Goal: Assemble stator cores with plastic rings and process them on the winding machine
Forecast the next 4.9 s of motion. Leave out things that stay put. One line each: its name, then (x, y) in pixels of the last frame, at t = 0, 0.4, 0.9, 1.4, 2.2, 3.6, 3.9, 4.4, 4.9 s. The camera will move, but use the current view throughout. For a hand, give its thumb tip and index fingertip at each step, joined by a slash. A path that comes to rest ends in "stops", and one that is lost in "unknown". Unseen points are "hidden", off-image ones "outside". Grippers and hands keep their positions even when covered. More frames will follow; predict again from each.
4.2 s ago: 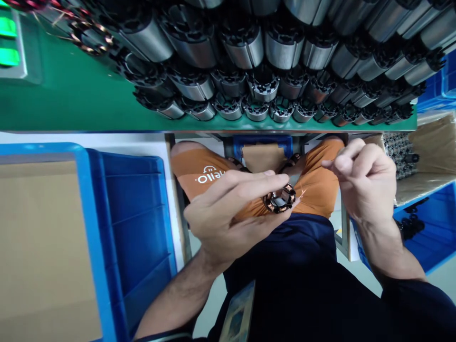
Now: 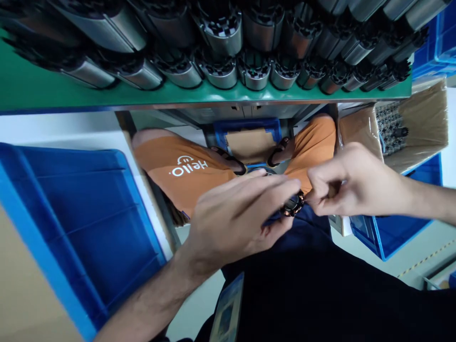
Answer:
copper-wound stator core: (291, 202) (274, 190) hidden hidden hidden hidden hidden hidden hidden
copper-wound stator core: outside outside outside outside (270, 161) (278, 147) (291, 164) (292, 169) (274, 173)
left hand: (288, 203)/(296, 189) (279, 187)/(268, 178) unknown
right hand: (292, 210)/(321, 213) (302, 207)/(308, 187) unknown

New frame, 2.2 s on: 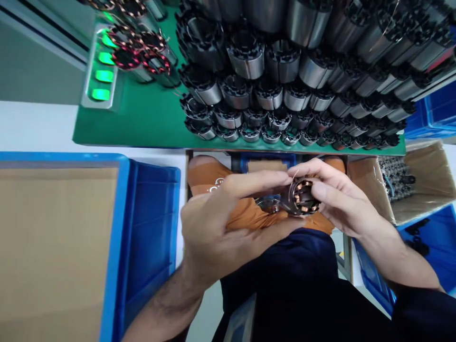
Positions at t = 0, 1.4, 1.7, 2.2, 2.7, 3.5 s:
copper-wound stator core: (302, 197) (302, 186) (309, 198) (309, 201) (295, 203) (288, 202)
right hand: (302, 193)/(284, 175) (296, 196)/(302, 173) (305, 202)/(305, 176) (302, 212)/(307, 178) (291, 212)/(295, 192) (299, 210)/(305, 207)

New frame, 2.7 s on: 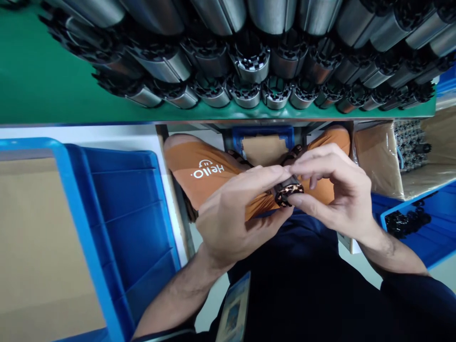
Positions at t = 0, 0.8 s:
left hand: (296, 204)/(293, 170) (299, 192)/(288, 177)
right hand: (283, 202)/(287, 177) (294, 200)/(302, 194)

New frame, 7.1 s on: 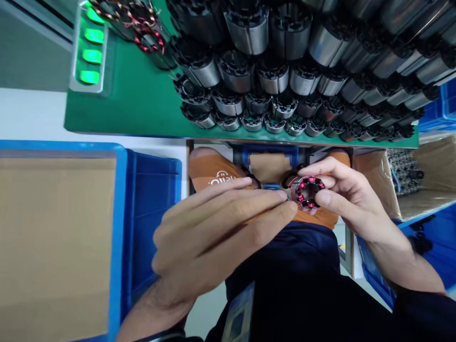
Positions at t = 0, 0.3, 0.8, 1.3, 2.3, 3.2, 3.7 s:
red-wound stator core: (309, 192) (320, 179) (313, 179) (310, 195) (309, 202) (297, 196) (300, 199)
left hand: (277, 212)/(294, 215) (285, 200)/(291, 205) (304, 188)/(300, 188) (308, 197)/(306, 195) unknown
right hand: (308, 202)/(301, 178) (323, 189)/(317, 166) (310, 195)/(316, 166) (304, 206)/(304, 183) (300, 217)/(300, 187) (317, 202)/(319, 199) (305, 198)/(306, 189)

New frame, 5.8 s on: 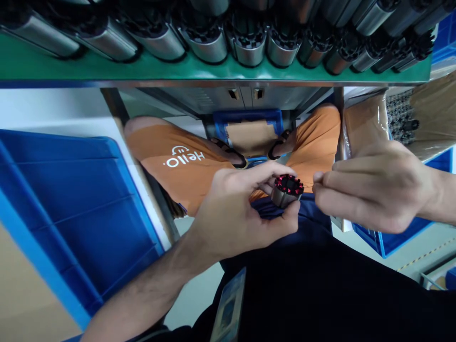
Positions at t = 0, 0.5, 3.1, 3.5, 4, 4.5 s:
red-wound stator core: (286, 190) (286, 185) outside stops
red-wound stator core: hidden hidden (261, 187) (292, 138) (301, 133) (289, 166)
left hand: (290, 200)/(297, 182) (286, 191)/(296, 176) unknown
right hand: (300, 190)/(319, 199) (302, 197)/(332, 195) (300, 182)/(253, 132) (298, 142)/(284, 118) (300, 145)/(301, 118) (290, 180)/(280, 144)

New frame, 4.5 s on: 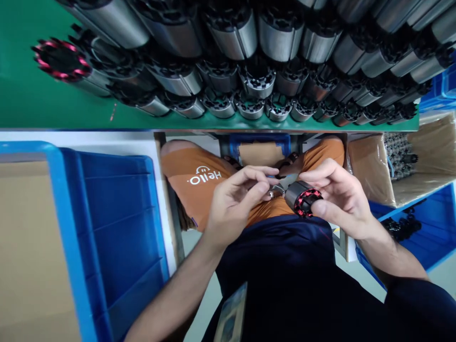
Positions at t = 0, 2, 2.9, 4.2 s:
red-wound stator core: (304, 199) hidden (286, 195) (272, 199)
right hand: (304, 212)/(297, 181) (299, 221)/(310, 200) (301, 206)/(307, 204) (291, 201)/(292, 202)

